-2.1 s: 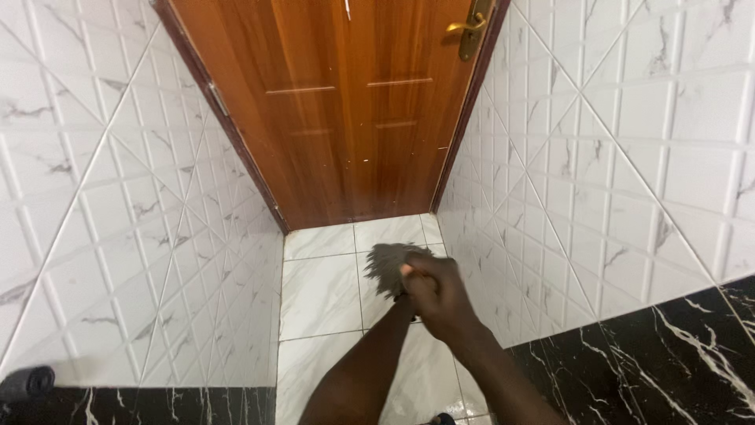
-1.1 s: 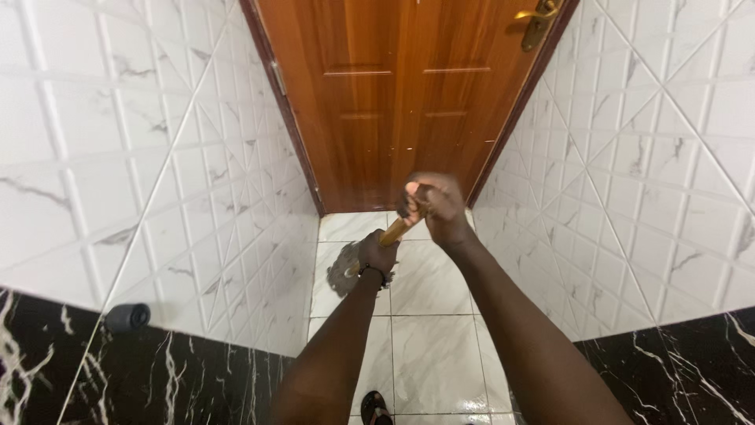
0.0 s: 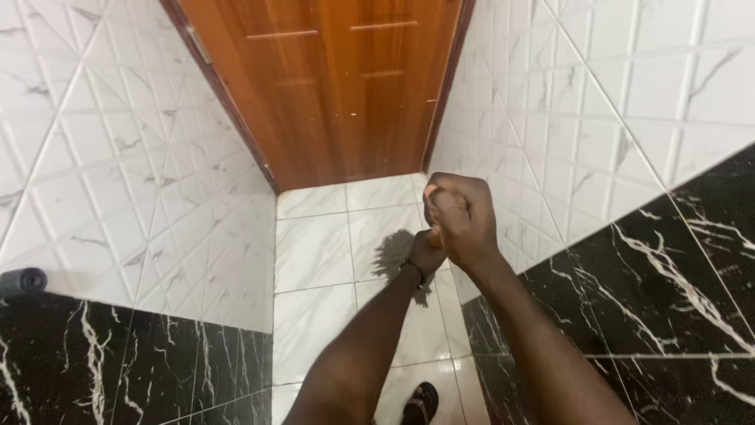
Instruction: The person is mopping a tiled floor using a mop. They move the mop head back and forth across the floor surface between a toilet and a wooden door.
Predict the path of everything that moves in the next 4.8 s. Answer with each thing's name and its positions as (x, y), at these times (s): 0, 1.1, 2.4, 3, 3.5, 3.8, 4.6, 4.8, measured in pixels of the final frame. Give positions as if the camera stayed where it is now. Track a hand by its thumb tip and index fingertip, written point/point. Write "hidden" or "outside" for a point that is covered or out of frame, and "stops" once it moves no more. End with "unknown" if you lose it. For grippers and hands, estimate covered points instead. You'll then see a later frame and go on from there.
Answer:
string mop with wooden handle: (422, 249) (353, 259) (384, 260) (345, 288) (441, 297) (420, 316) (290, 410) outside
left hand: (456, 240)/(454, 237) (393, 243)/(384, 246) (427, 254)/(410, 256) (387, 260)/(374, 257) (477, 278)/(472, 278) (461, 307)/(455, 296) (340, 360)/(334, 359) (380, 378)/(372, 378)
right hand: (442, 193)/(441, 216) (404, 173)/(405, 201) (489, 183)/(484, 210) (367, 252)/(374, 278) (481, 279)/(485, 307) (467, 334)/(465, 361) outside outside

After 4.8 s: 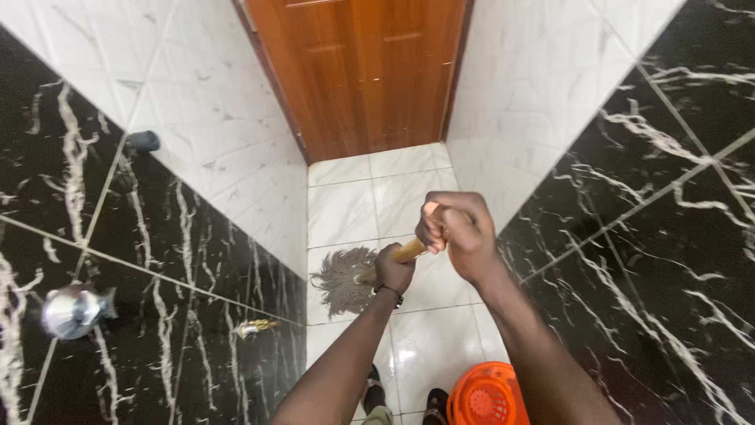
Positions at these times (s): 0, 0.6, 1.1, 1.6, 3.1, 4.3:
string mop with wooden handle: (387, 262) (496, 272) (445, 263) (342, 260) (301, 136) (298, 70)
left hand: (411, 254)/(405, 255) (520, 275)/(509, 273) (466, 261)/(456, 258) (370, 250)/(363, 253) (335, 145)/(332, 150) (323, 87)/(322, 90)
right hand: (441, 215)/(439, 233) (539, 224)/(540, 250) (537, 156)/(536, 186) (365, 178)/(379, 200) (294, 17)/(306, 35) outside

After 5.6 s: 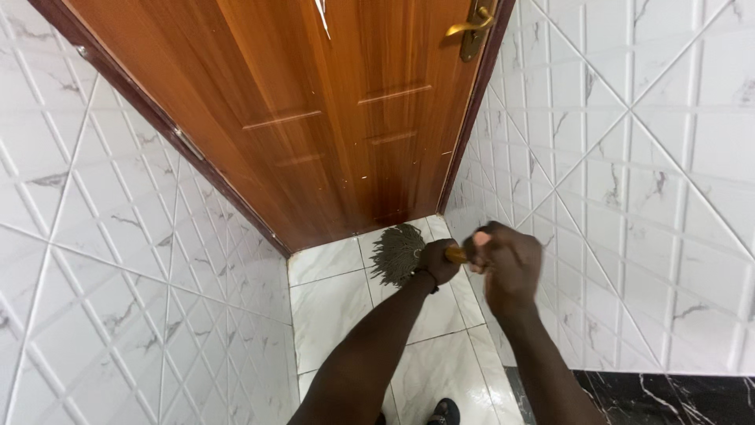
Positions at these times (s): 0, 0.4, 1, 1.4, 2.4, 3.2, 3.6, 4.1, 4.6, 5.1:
string mop with wooden handle: (435, 254) (363, 263) (320, 302) (356, 293) (489, 284) (330, 317) (321, 357) (375, 415) outside outside
left hand: (461, 257)/(456, 254) (381, 256)/(379, 245) (359, 286)/(347, 281) (396, 277)/(390, 272) (527, 285)/(510, 280) (361, 295)/(353, 292) (349, 327)/(344, 322) (424, 358)/(409, 356) (424, 394)/(417, 382) (351, 404)/(343, 391)
right hand: (486, 238)/(488, 263) (377, 257)/(372, 262) (365, 252)/(385, 273) (416, 268)/(437, 294) (616, 212)/(592, 230) (303, 319)/(322, 338) (317, 367)/(326, 388) outside outside outside

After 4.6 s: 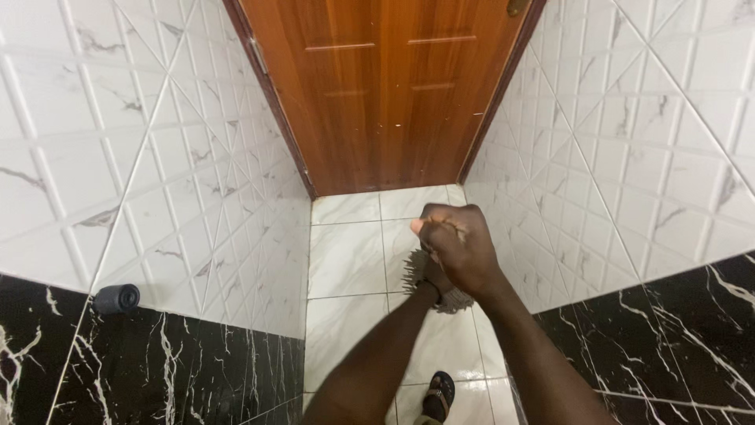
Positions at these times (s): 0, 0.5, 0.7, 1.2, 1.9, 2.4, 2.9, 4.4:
string mop with wooden handle: (436, 274) (375, 264) (345, 281) (382, 291) (511, 273) (511, 273) (406, 287) (525, 307)
left hand: (469, 254)/(463, 249) (405, 255)/(397, 248) (383, 265)/(370, 266) (428, 284)/(410, 280) (541, 276)/(528, 266) (544, 279)/(523, 270) (438, 276)/(418, 280) (560, 311)/(534, 302)
right hand: (420, 225)/(440, 252) (400, 225)/(415, 247) (382, 243)/(399, 265) (452, 246)/(473, 275) (607, 242)/(600, 255) (704, 203)/(700, 230) (500, 230)/(502, 250) outside/(752, 307)

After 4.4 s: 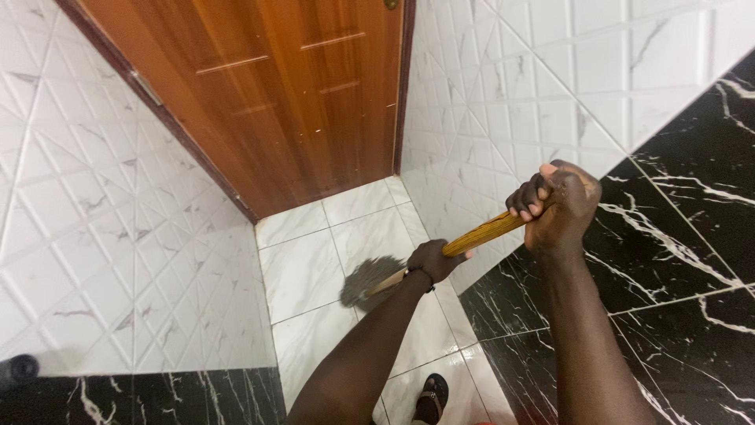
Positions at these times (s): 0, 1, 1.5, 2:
string mop with wooden handle: (427, 261) (376, 268) (416, 255) (378, 249)
left hand: (470, 257)/(451, 258) (418, 249)/(404, 252) (442, 246)/(435, 251) (408, 243)/(397, 244)
right hand: (549, 170)/(554, 197) (416, 180)/(436, 208) (423, 211)/(423, 228) (423, 156)/(439, 183)

